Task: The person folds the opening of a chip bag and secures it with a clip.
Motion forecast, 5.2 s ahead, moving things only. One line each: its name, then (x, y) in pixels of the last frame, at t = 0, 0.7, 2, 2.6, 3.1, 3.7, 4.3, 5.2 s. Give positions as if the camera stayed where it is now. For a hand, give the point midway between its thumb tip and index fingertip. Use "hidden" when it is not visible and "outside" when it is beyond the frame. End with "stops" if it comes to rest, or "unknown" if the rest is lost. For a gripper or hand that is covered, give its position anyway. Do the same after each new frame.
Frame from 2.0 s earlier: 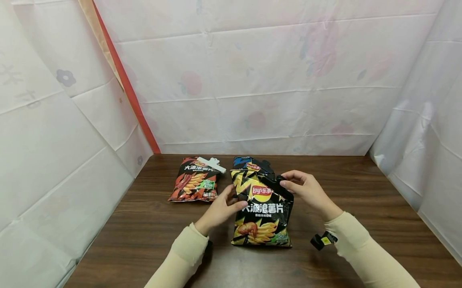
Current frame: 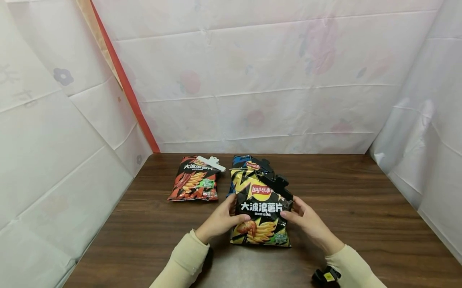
yellow and black chip bag with a black clip: (261, 209) (262, 209) (278, 204) (288, 200) (298, 197) (306, 194) (308, 189) (309, 184)
left hand: (242, 204) (241, 203) (255, 203) (265, 202) (273, 200) (282, 196) (286, 193) unknown
right hand: (277, 204) (271, 212) (288, 208) (300, 203) (311, 199) (318, 195) (320, 188) (322, 181)

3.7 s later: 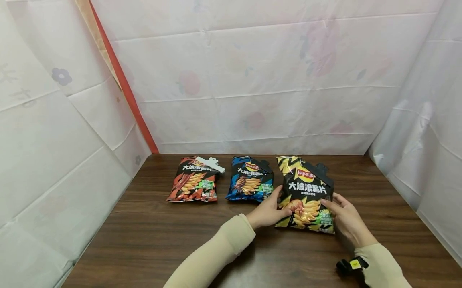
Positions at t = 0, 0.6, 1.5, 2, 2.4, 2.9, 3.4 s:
yellow and black chip bag with a black clip: (305, 194) (308, 190) (309, 185) (308, 183) (307, 182) (308, 182) hidden
right hand: (317, 196) (319, 189) (321, 182) (321, 179) stops

